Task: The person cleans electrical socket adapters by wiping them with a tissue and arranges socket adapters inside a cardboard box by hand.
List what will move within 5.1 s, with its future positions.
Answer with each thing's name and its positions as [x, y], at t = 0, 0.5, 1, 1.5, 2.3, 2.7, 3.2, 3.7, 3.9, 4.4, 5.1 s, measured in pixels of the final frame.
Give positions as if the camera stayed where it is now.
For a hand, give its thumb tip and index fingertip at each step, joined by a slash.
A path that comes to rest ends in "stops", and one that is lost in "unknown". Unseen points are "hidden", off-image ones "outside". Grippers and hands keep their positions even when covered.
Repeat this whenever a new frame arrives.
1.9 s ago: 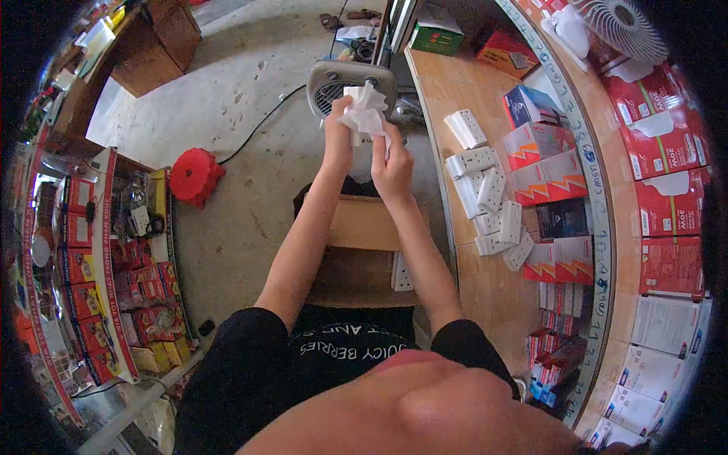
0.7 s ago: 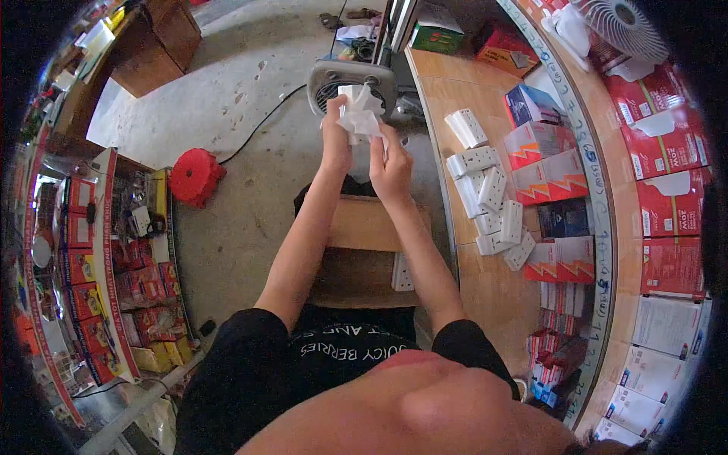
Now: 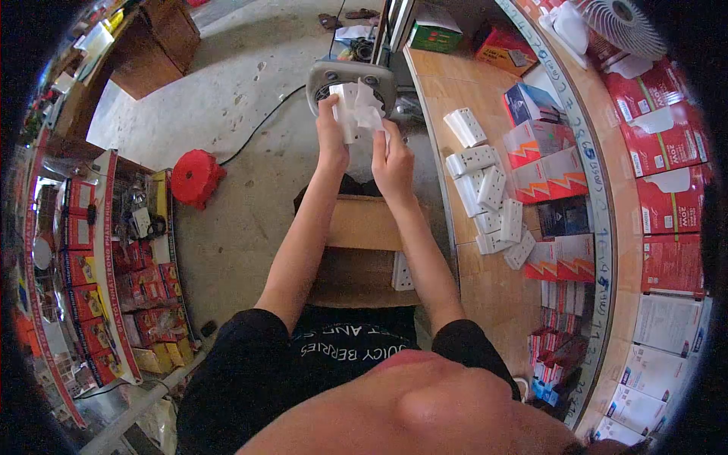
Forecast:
white tissue: [365, 107] [357, 115] [349, 121] [362, 123] [352, 126] [360, 117] [375, 99] [334, 121] [333, 122] [366, 102] [348, 118]
white socket adapter: [344, 111] [339, 106] [343, 99] [341, 108] [336, 104] [341, 108] [366, 133] [340, 102] [324, 102] [360, 129] [344, 112]
left hand: [330, 98]/[349, 95] [323, 99]/[343, 97] [322, 103]/[343, 97] [322, 97]/[344, 96] [318, 97]/[343, 93] [325, 98]/[349, 96] [356, 105]/[371, 105] [315, 105]/[337, 97] [309, 107]/[330, 99] [341, 103]/[363, 100] [343, 108]/[359, 101]
right hand: [378, 131]/[378, 121] [373, 136]/[373, 126] [368, 143]/[365, 128] [375, 138]/[375, 127] [370, 143]/[368, 131] [374, 135]/[376, 125] [376, 139]/[383, 117] [355, 153]/[349, 129] [356, 149]/[350, 126] [377, 133]/[379, 107] [362, 146]/[357, 119]

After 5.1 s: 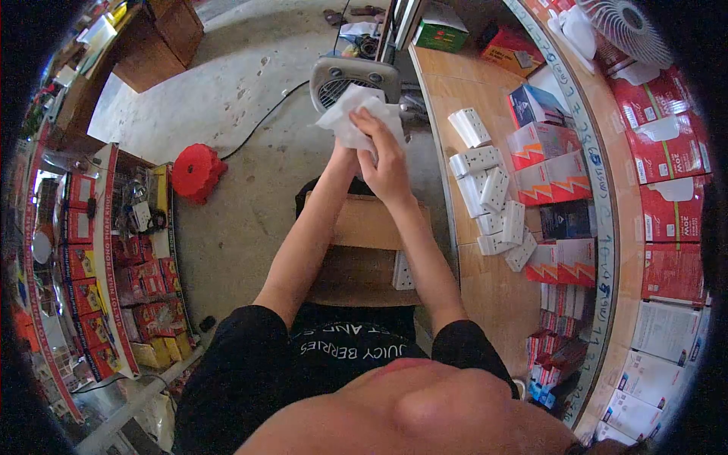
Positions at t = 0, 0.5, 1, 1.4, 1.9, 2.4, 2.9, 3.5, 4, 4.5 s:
white tissue: [353, 116] [345, 117] [376, 105] [399, 108] [380, 103] [350, 110] [350, 118] [347, 116] [366, 106] [399, 94]
white socket adapter: [349, 110] [338, 98] [369, 133] [382, 138] [368, 128] [344, 122] [335, 101] [328, 99] [358, 127] hidden
left hand: [347, 105]/[364, 99] [321, 101]/[345, 91] [361, 105]/[377, 98] [384, 111]/[392, 118] [352, 100]/[379, 98] [327, 98]/[348, 93] [323, 96]/[348, 93] [318, 97]/[337, 90] [356, 90]/[363, 80] [384, 113]/[391, 115]
right hand: [366, 144]/[362, 117] [361, 148]/[357, 122] [383, 138]/[389, 103] [405, 128]/[412, 100] [389, 135]/[395, 110] [371, 138]/[369, 120] [368, 138]/[369, 130] [360, 148]/[359, 121] [366, 141]/[368, 115] [393, 131]/[398, 104]

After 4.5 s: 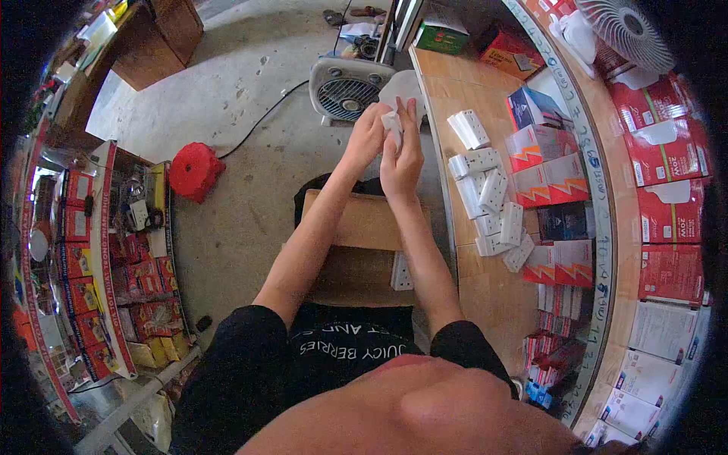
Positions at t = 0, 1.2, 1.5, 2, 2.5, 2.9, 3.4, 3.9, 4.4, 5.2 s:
white tissue: [402, 96] [418, 109] [418, 101] [399, 111] [378, 118] [382, 126] [393, 130] [415, 121] [390, 100] [353, 121]
white socket adapter: hidden [390, 132] [388, 123] [371, 115] [346, 111] [346, 109] [364, 111] [354, 120] [377, 127] [341, 127]
left hand: [385, 113]/[392, 116] [392, 107]/[398, 111] [382, 102]/[394, 107] [353, 88]/[381, 91] [320, 97]/[348, 86] [330, 97]/[345, 92] [378, 98]/[347, 88] [349, 94]/[358, 98] [377, 104]/[391, 107] [330, 108]/[345, 102]
right hand: [395, 132]/[401, 105] [424, 126]/[426, 114] [420, 125]/[422, 115] [400, 127]/[399, 118] [385, 130]/[384, 122] [393, 130]/[391, 120] [405, 129]/[401, 122] [430, 129]/[435, 118] [391, 132]/[398, 113] [363, 142]/[367, 132]

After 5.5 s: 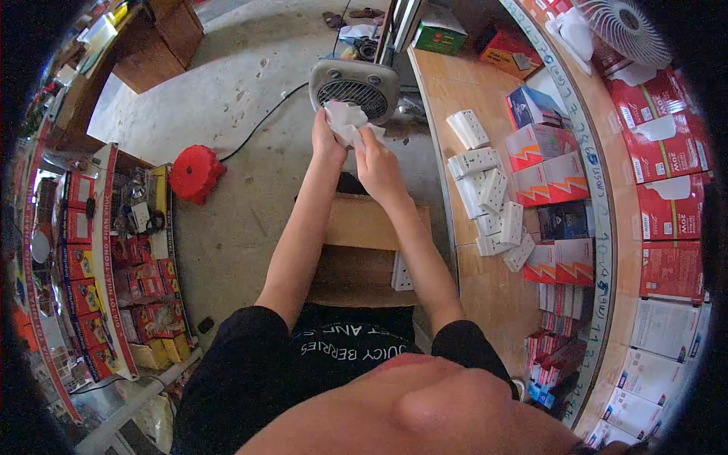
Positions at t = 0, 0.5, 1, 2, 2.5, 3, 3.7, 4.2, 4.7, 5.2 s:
white tissue: [348, 122] [344, 124] [389, 111] [363, 129] [409, 138] [392, 157] [477, 301] [468, 315] [480, 306] [490, 299]
white socket adapter: [337, 129] [327, 122] [362, 125] [330, 108] [415, 200] [417, 294] [477, 276] [486, 286] [491, 273] [494, 274]
left hand: [322, 109]/[338, 101] [312, 112]/[329, 101] [343, 103]/[361, 100] [314, 99]/[340, 89] [415, 183]/[437, 189] [396, 317]/[422, 303] [459, 293]/[492, 273] [476, 294]/[502, 278] [400, 280]/[425, 274] [395, 276]/[419, 267]
right hand: [359, 144]/[360, 133] [361, 147]/[364, 131] [398, 127]/[401, 119] [383, 128]/[385, 123] [428, 123]/[416, 116] [418, 129]/[411, 120] [498, 294]/[489, 286] [489, 292]/[478, 288] [504, 290]/[493, 284] [502, 285]/[509, 294]

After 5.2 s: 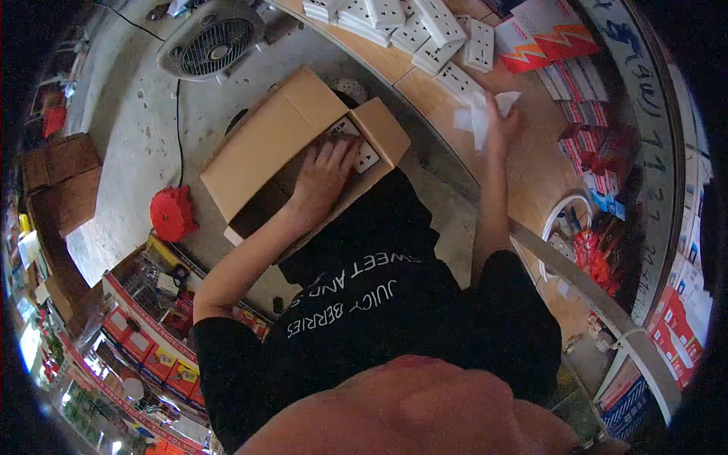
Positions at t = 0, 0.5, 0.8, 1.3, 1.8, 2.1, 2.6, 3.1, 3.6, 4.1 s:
white tissue: [482, 117] [446, 71] [304, 54] [299, 116] [349, 111] [343, 47] [204, 42] [225, 47] [150, 100] [159, 91]
white socket adapter: [355, 146] [350, 165] [343, 177] [330, 200] [268, 109] [244, 87] [180, 59] [195, 75] [181, 103] [177, 89]
open cardboard box: [300, 162] [300, 162] [304, 188] [285, 217] [257, 174] [246, 168] stops
left hand: [341, 169]/[358, 140] [329, 167]/[335, 145] [299, 172]/[303, 140] [309, 224]/[323, 188] [262, 132]/[250, 96] [229, 82]/[250, 83] [152, 66]/[171, 44] [168, 75]/[192, 64] [148, 106]/[163, 77] [162, 92]/[174, 69]
right hand: [484, 95]/[502, 100] [492, 49]/[484, 48] [322, 13]/[331, 10] [299, 139]/[282, 116] [340, 119]/[338, 102] [333, 49]/[349, 29] [207, 23]/[214, 16] [223, 24]/[231, 9] [179, 116]/[166, 102] [184, 99]/[179, 94]

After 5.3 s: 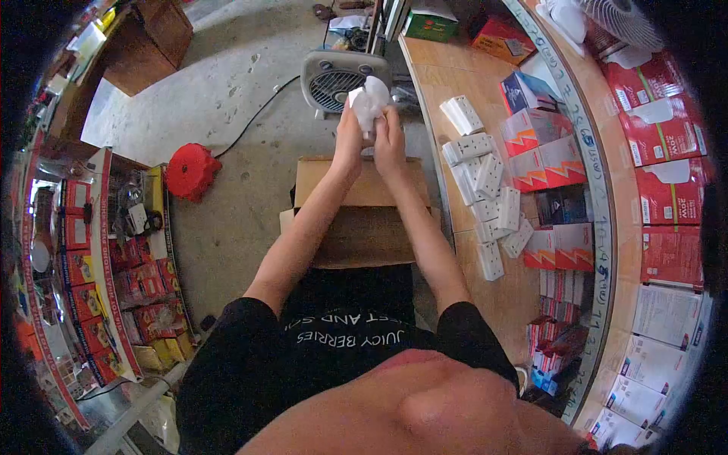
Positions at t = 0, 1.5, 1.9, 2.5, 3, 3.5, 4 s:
white tissue: [370, 101] [385, 95] [361, 101] [364, 116] [390, 99] [398, 90] [381, 94]
white socket adapter: [362, 118] hidden hidden [336, 107] [352, 110] [376, 124] [365, 124]
left hand: [353, 103]/[361, 97] [373, 109]/[380, 103] [348, 102]/[363, 99] [323, 98]/[346, 92] [340, 99]/[361, 99] [368, 106]/[380, 112] [356, 106]/[370, 107]
right hand: [380, 116]/[375, 114] [388, 112]/[391, 103] [361, 122]/[362, 114] [372, 124]/[373, 116] [394, 126]/[393, 116] [390, 116]/[393, 105] [381, 115]/[384, 104]

